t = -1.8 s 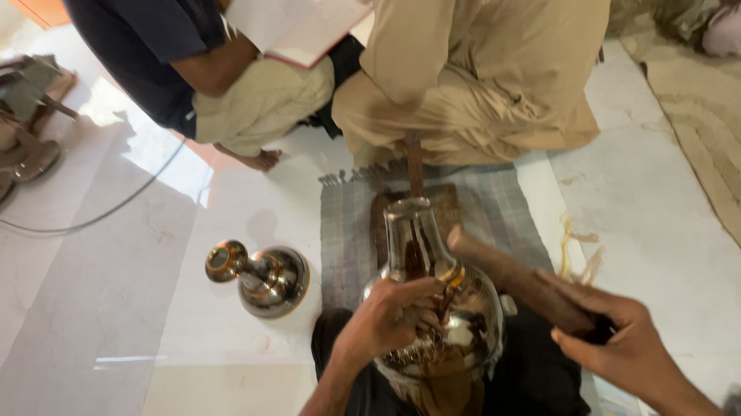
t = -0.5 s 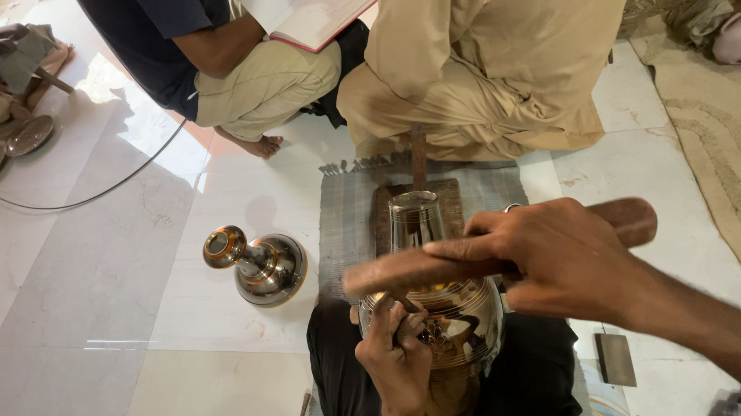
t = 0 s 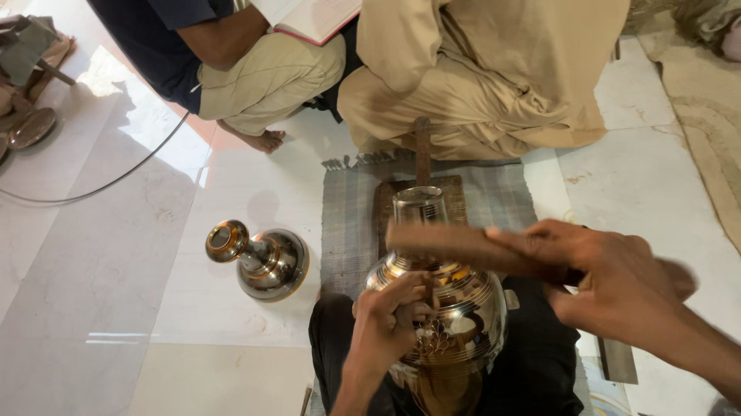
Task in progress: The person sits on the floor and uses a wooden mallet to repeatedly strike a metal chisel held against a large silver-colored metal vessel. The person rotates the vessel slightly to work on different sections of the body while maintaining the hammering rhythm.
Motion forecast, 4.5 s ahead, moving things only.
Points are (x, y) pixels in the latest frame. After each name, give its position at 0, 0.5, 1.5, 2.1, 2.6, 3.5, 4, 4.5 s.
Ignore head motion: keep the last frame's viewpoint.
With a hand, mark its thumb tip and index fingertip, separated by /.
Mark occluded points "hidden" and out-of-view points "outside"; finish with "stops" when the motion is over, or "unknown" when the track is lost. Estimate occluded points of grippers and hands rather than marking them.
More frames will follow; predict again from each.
flat wooden mallet stick: (538, 257) (526, 291) (540, 288) (558, 330) (528, 363) (551, 357) (556, 281) (581, 265)
small metal chisel: (426, 295) (427, 295) (443, 302) (426, 318) (445, 316) (464, 294) (441, 277) (423, 289)
left hand: (410, 297)/(422, 270) (431, 307)/(427, 281) (428, 328)/(442, 287) (422, 334)/(446, 299) (421, 340)/(456, 309) (424, 289)/(476, 280) (419, 290)/(442, 258) (419, 302)/(416, 265)
right hand: (550, 295)/(491, 234) (509, 330)/(531, 277) (572, 337)/(535, 273) (562, 361)/(545, 295) (567, 398)/(557, 360) (538, 395)/(555, 347) (569, 314)/(553, 251) (593, 297)/(513, 247)

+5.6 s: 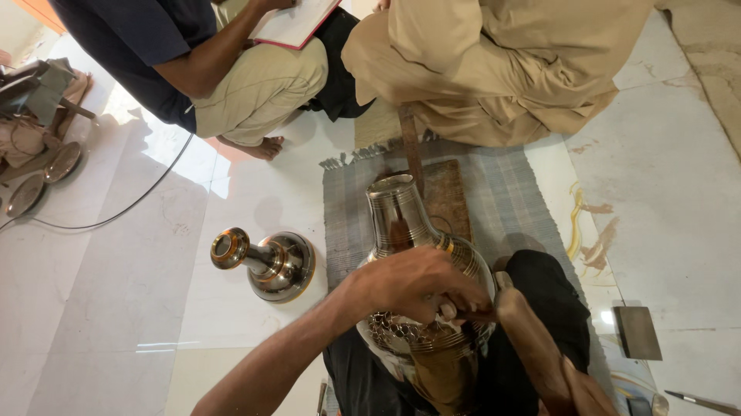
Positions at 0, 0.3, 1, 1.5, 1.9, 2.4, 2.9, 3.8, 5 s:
flat wooden mallet stick: (542, 361) (550, 356) (553, 270) (513, 272) (546, 286) (582, 374) (547, 303) (508, 286) (558, 366)
small metal chisel: (472, 315) (476, 315) (416, 294) (422, 289) (429, 292) (468, 314) (435, 293) (422, 295) (467, 321)
left hand: (442, 305)/(489, 304) (439, 308)/(490, 303) (413, 320)/(408, 270) (415, 316)/(416, 268) (415, 320)/(438, 276) (429, 317)/(480, 305) (417, 320)/(445, 281) (416, 314)/(419, 276) (415, 319)/(477, 310)
right hand: (545, 376)/(553, 329) (551, 376)/(558, 329) (572, 301)/(506, 226) (521, 301)/(486, 234) (564, 336)/(554, 277) (537, 373)/(552, 325) (562, 343)/(563, 285) (533, 327)/(506, 262) (566, 372)/(579, 327)

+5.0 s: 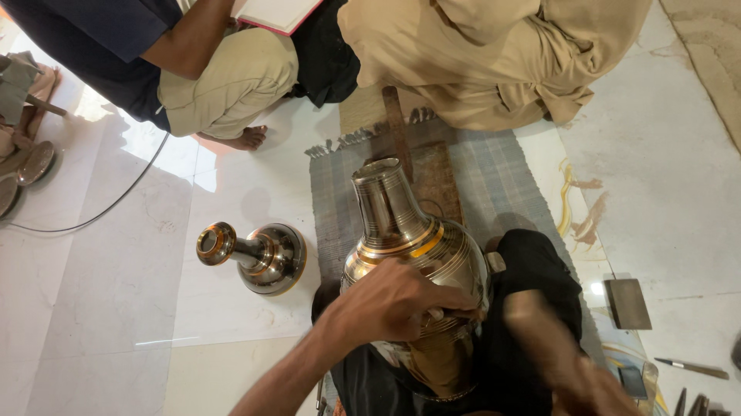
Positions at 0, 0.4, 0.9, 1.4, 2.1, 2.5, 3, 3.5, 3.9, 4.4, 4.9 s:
flat wooden mallet stick: (553, 352) (537, 290) (563, 296) (505, 331) (555, 357) (552, 352) (561, 313) (528, 321) (535, 317) (546, 305) (515, 287)
small metal chisel: (463, 313) (427, 296) (399, 323) (430, 300) (472, 319) (469, 320) (400, 328) hidden hidden hidden (378, 312)
left hand: (411, 313)/(472, 302) (407, 317)/(427, 287) (403, 319)/(402, 299) (408, 320)/(425, 282) (421, 314)/(484, 309) (418, 318)/(480, 313) (407, 325)/(417, 296) (410, 335)/(407, 320) (407, 337)/(410, 332) (396, 329)/(408, 329) (395, 312)/(384, 300)
right hand: (562, 358)/(574, 314) (556, 333)/(531, 275) (586, 327)/(512, 279) (517, 370)/(525, 319) (551, 374)/(555, 331) (550, 372)/(555, 325) (576, 345)/(528, 281) (562, 329)/(463, 308) (538, 326)/(447, 307) (555, 334)/(485, 289) (541, 318)/(483, 267)

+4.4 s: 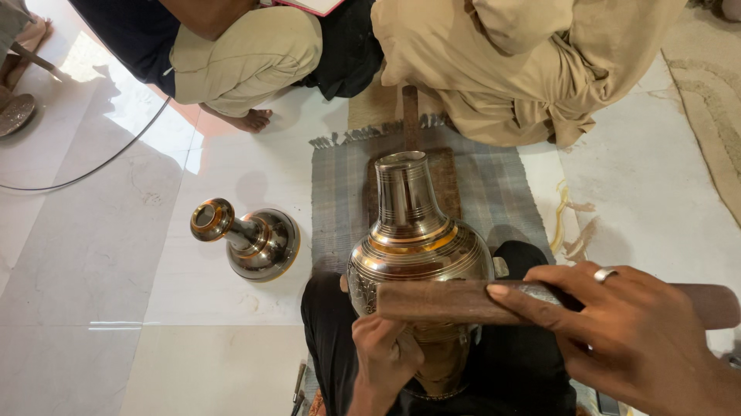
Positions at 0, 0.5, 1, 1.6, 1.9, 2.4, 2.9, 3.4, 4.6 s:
flat wooden mallet stick: (558, 304) (528, 285) (505, 249) (536, 297) (540, 331) (525, 343) (568, 289) (551, 233) (539, 285)
small metal chisel: hidden (391, 297) (421, 269) (444, 272) (466, 292) (472, 287) (457, 268) (419, 266) (444, 274)
left hand: (401, 318)/(413, 319) (407, 299)/(398, 286) (416, 284)/(416, 252) (414, 280)/(456, 266) (427, 286)/(479, 285) (433, 281)/(488, 276) (421, 276)/(458, 260) (411, 292)/(412, 246) (422, 272)/(452, 258)
right hand: (561, 333)/(502, 283) (550, 317)/(499, 263) (519, 289)/(504, 226) (563, 342)/(567, 285) (564, 357)/(564, 306) (559, 352)/(560, 303) (571, 337)/(571, 280) (558, 264)/(502, 210) (576, 325)/(580, 265)

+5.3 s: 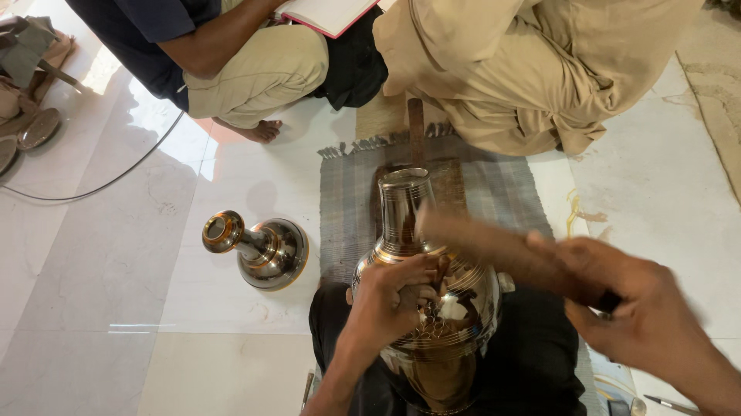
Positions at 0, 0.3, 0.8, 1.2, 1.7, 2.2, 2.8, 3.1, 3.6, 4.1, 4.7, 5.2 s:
flat wooden mallet stick: (538, 268) (531, 302) (547, 320) (558, 288) (556, 344) (561, 334) (502, 319) (541, 312) (554, 317) (552, 365) (538, 335) (557, 322)
small metal chisel: (438, 277) (443, 285) (452, 297) (445, 290) (468, 306) (450, 301) (423, 328) (423, 321) (416, 330) (458, 320) (450, 310) (413, 336)
left hand: (414, 290)/(436, 259) (428, 289)/(447, 269) (425, 300)/(465, 285) (420, 296)/(447, 273) (426, 310)/(481, 298) (423, 306)/(455, 288) (416, 323)/(422, 307) (414, 327)/(417, 304) (415, 333)/(427, 310) (439, 343)/(469, 314) (418, 331)/(448, 294) (418, 339)/(426, 313)
right hand: (564, 309)/(537, 239) (549, 349)/(543, 289) (573, 344)/(589, 291) (575, 333)/(573, 266) (582, 384)/(575, 333) (597, 365)/(587, 307) (530, 358)/(521, 301) (540, 339)/(511, 285) (580, 360)/(540, 290) (580, 409)/(587, 362) (554, 390)/(560, 330) (615, 374)/(545, 302)

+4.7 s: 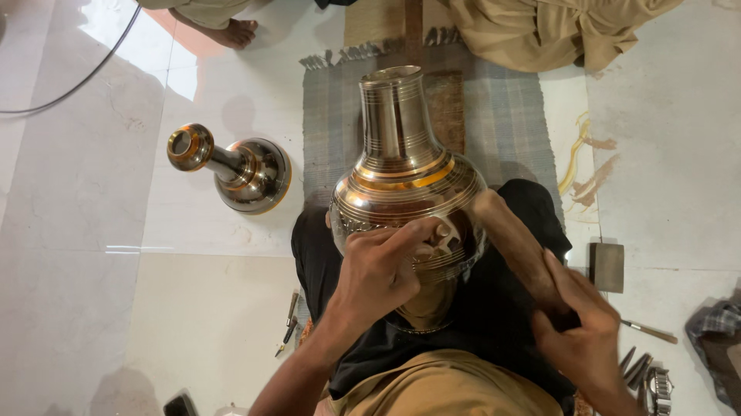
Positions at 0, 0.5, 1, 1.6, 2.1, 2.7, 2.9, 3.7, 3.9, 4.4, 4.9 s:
flat wooden mallet stick: (527, 261) (548, 245) (556, 282) (604, 283) (520, 247) (569, 274) (573, 239) (542, 285) (511, 272) (549, 267) (607, 266)
small metal chisel: (435, 236) (395, 263) (391, 295) (445, 259) (426, 248) (416, 254) (412, 256) (312, 227) (305, 213) (312, 175) (385, 233)
large silver metal vase: (406, 202) (406, 202) (406, 202) (406, 202) (406, 202) (406, 202) (406, 202) (414, 229) (404, 241) (408, 223) (393, 212)
left hand: (401, 257)/(433, 219) (401, 265)/(410, 239) (407, 272)/(408, 269) (405, 272)/(447, 239) (409, 254)/(423, 234) (415, 267)/(422, 247) (413, 257)/(410, 236) (330, 228)/(315, 218) (314, 215)/(301, 202) (320, 178)/(311, 165) (395, 238)/(378, 218)
right hand: (537, 312)/(550, 255) (603, 295)/(538, 224) (579, 313)/(516, 258) (571, 316)/(595, 263) (544, 292)/(537, 233) (604, 306)/(551, 242) (580, 276)/(523, 202) (520, 300)/(513, 281) (508, 274)/(498, 271) (533, 293)/(527, 279) (586, 285)/(579, 255)

